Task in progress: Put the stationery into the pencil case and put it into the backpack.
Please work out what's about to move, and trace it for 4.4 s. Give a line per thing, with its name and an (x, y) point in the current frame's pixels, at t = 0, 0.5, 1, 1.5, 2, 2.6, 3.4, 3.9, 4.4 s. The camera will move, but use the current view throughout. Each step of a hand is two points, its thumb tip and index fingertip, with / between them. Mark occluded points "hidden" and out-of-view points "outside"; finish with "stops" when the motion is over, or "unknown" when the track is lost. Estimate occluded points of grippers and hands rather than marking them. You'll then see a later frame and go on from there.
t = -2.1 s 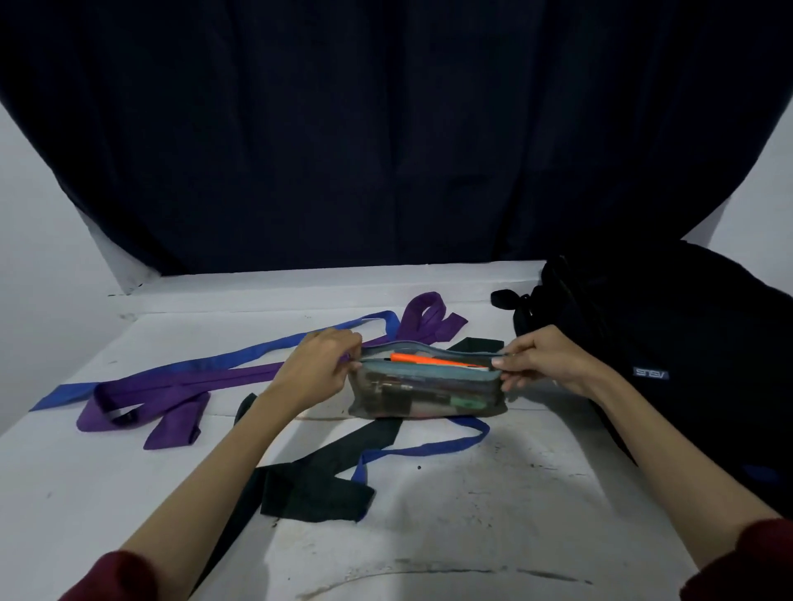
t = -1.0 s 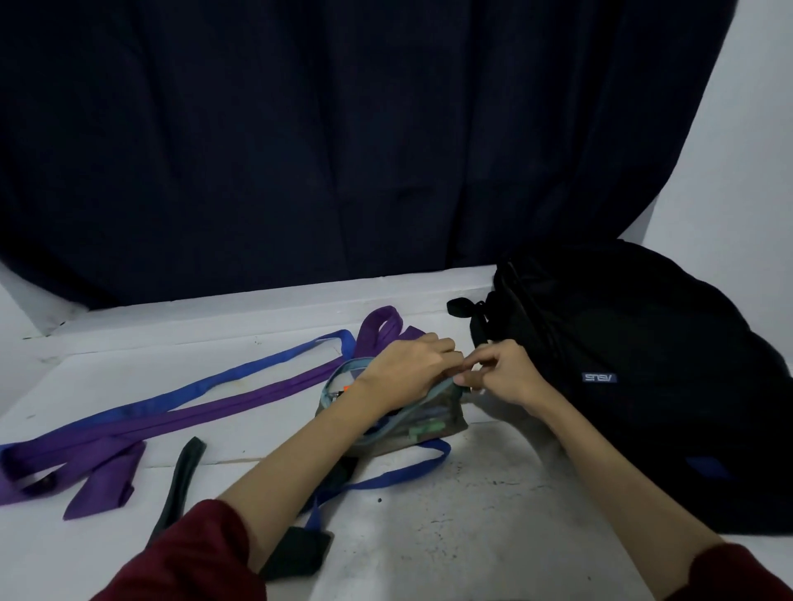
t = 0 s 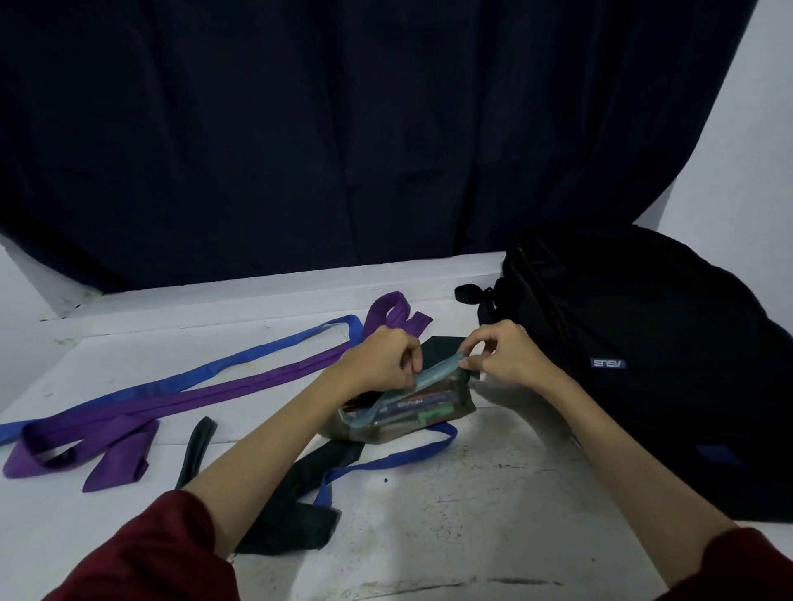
translucent zip pencil case: (405, 403) (402, 405) (392, 412) (392, 402) (392, 399) (401, 400) stops
left hand: (407, 382)/(417, 374) (398, 387)/(408, 373) (399, 393)/(407, 355) (379, 385)/(391, 355) (374, 423)/(370, 385) (368, 381)/(380, 377) (383, 367)/(386, 373) (389, 377)/(380, 379) (384, 386)/(374, 381)
right hand: (460, 362)/(458, 356) (460, 362)/(459, 356) (417, 373)/(418, 369) (420, 356)/(417, 356) (375, 420)/(384, 383) (392, 412)/(385, 371) (395, 385)/(396, 372) (395, 385)/(396, 374) (401, 375)/(407, 377)

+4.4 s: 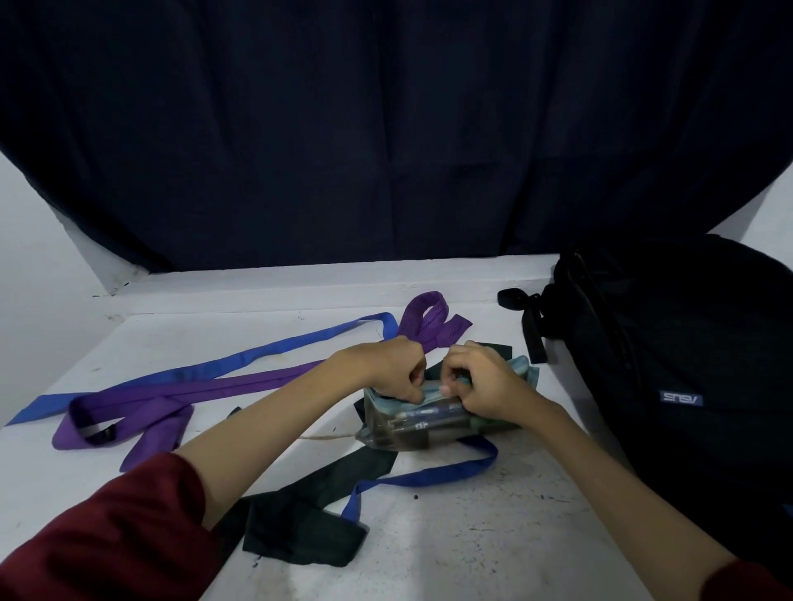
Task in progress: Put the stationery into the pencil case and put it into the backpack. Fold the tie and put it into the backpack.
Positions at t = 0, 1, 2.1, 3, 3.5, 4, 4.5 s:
translucent zip pencil case: (440, 413) (433, 410) (521, 339) (637, 289) (626, 274) hidden hidden
black ASUS backpack: (691, 390) (691, 390) (763, 408) outside outside outside outside
left hand: (420, 396)/(410, 390) (378, 391)/(371, 376) (529, 295)/(539, 319) (619, 255)/(643, 278) (625, 257)/(631, 262) (711, 306)/(683, 295) (578, 316)/(594, 320)
right hand: (439, 385)/(446, 389) (436, 378)/(445, 379) (669, 307)/(670, 302) (734, 281)/(703, 264) (719, 273)/(687, 264) (757, 269)/(720, 254) (658, 337)/(639, 331)

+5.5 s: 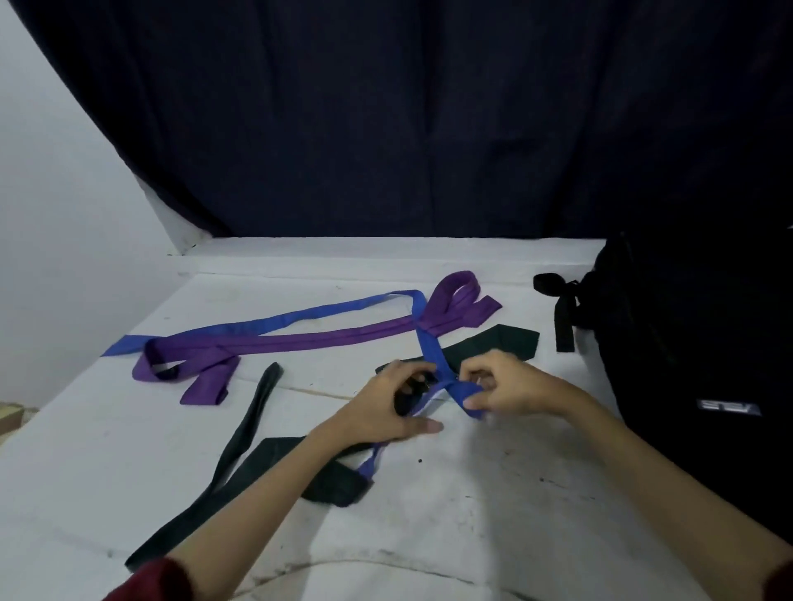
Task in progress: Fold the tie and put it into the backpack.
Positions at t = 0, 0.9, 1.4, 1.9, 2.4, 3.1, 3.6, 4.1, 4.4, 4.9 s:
blue tie with crest: (428, 341) (451, 280) (395, 234) (385, 230) (457, 195) outside outside (460, 65) (423, 131) (467, 110)
left hand: (438, 425)/(437, 368) (373, 281)/(408, 282) (328, 314)/(344, 279) (329, 208)/(344, 201) (366, 256)/(359, 269) outside outside outside outside outside
right hand: (466, 406)/(466, 400) (373, 302)/(362, 302) (373, 225)/(357, 227) (410, 252)/(410, 249) (458, 159)/(447, 163) outside outside outside outside outside

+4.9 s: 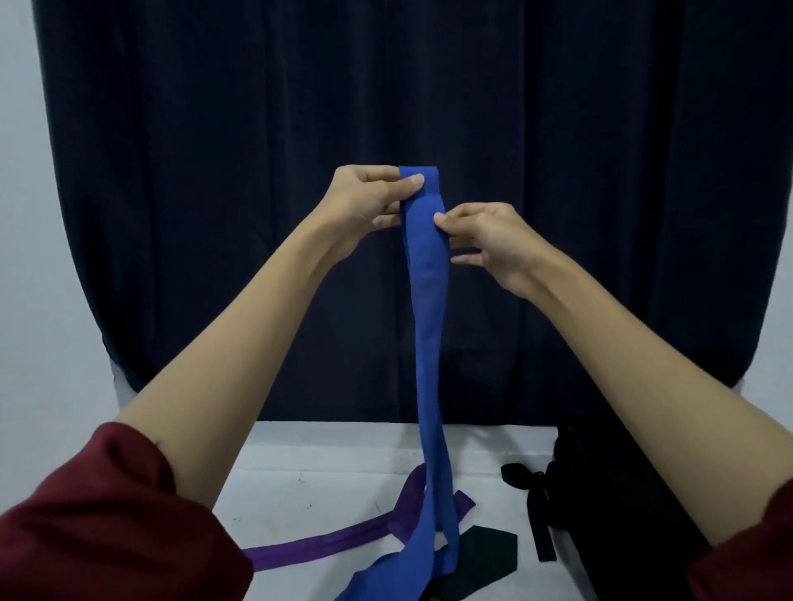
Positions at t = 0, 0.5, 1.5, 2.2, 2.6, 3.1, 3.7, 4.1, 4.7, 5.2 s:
blue tie with crest: (429, 322) (418, 340) (406, 404) (433, 356) (432, 365) (416, 401) (410, 381) (403, 396) (405, 386) (411, 411)
left hand: (422, 181)/(427, 187) (424, 224)/(441, 241) (397, 276)/(429, 303) (409, 259)/(412, 265) (422, 235)/(428, 220) (432, 296)/(466, 334) (404, 275)/(422, 274) (396, 278)/(416, 263) (385, 227)/(410, 247) (413, 303)/(437, 294)
right hand: (428, 220)/(432, 232) (432, 193)/(439, 200) (417, 349)/(425, 348) (428, 293)/(442, 306) (418, 305)/(426, 316) (414, 278)/(424, 283) (411, 325)/(422, 344) (414, 395)/(429, 407) (405, 343)/(405, 351) (417, 343)/(427, 360)

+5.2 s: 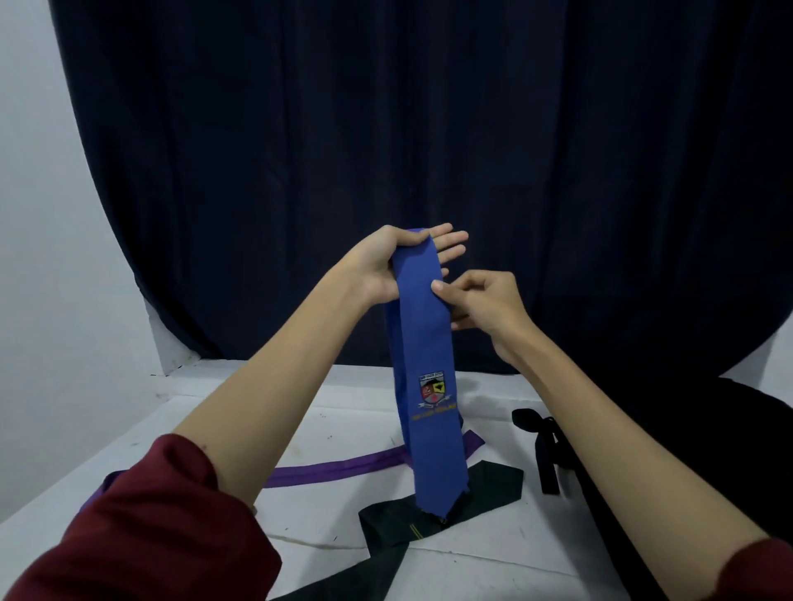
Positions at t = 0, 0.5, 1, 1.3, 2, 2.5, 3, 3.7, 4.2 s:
blue tie with crest: (425, 347) (428, 345) (437, 351) (438, 347) (442, 360) (457, 371) (442, 363) (459, 363) (441, 375)
left hand: (430, 241)/(455, 233) (434, 242)/(458, 232) (443, 249)/(463, 239) (443, 255)/(460, 242) (404, 250)/(410, 286) (445, 307)/(458, 306) (446, 304)/(447, 296) (426, 274)/(434, 265) (419, 259)/(439, 250)
right hand: (433, 281)/(443, 298) (435, 304)/(443, 317) (441, 265)/(425, 276) (431, 265)/(419, 274) (440, 260)/(425, 271) (453, 260)/(449, 270) (452, 253)/(454, 261) (450, 265)/(454, 264) (449, 259)/(465, 258)

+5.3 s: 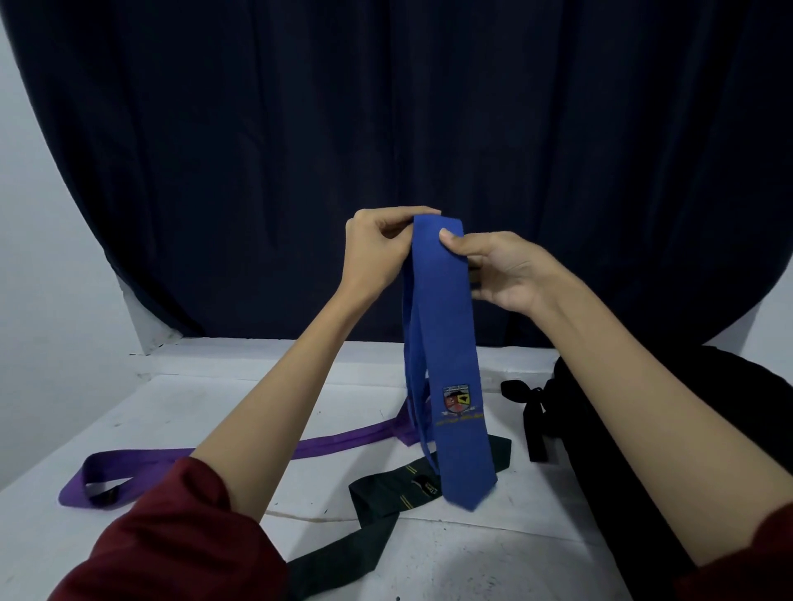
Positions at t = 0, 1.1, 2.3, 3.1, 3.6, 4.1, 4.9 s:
blue tie with crest: (446, 347) (465, 327) (460, 301) (458, 297) (456, 308) (465, 298) (469, 301)
left hand: (417, 222)/(432, 208) (447, 270)/(456, 268) (446, 287)/(443, 280) (441, 272)/(437, 293) (438, 314)/(446, 303) (442, 388)/(449, 377) (466, 269)/(473, 248)
right hand: (432, 237)/(431, 248) (443, 200)/(463, 205) (475, 186)/(471, 159) (474, 178)/(476, 157) (475, 191)/(466, 177) (490, 169)/(484, 161) (473, 178)/(479, 146)

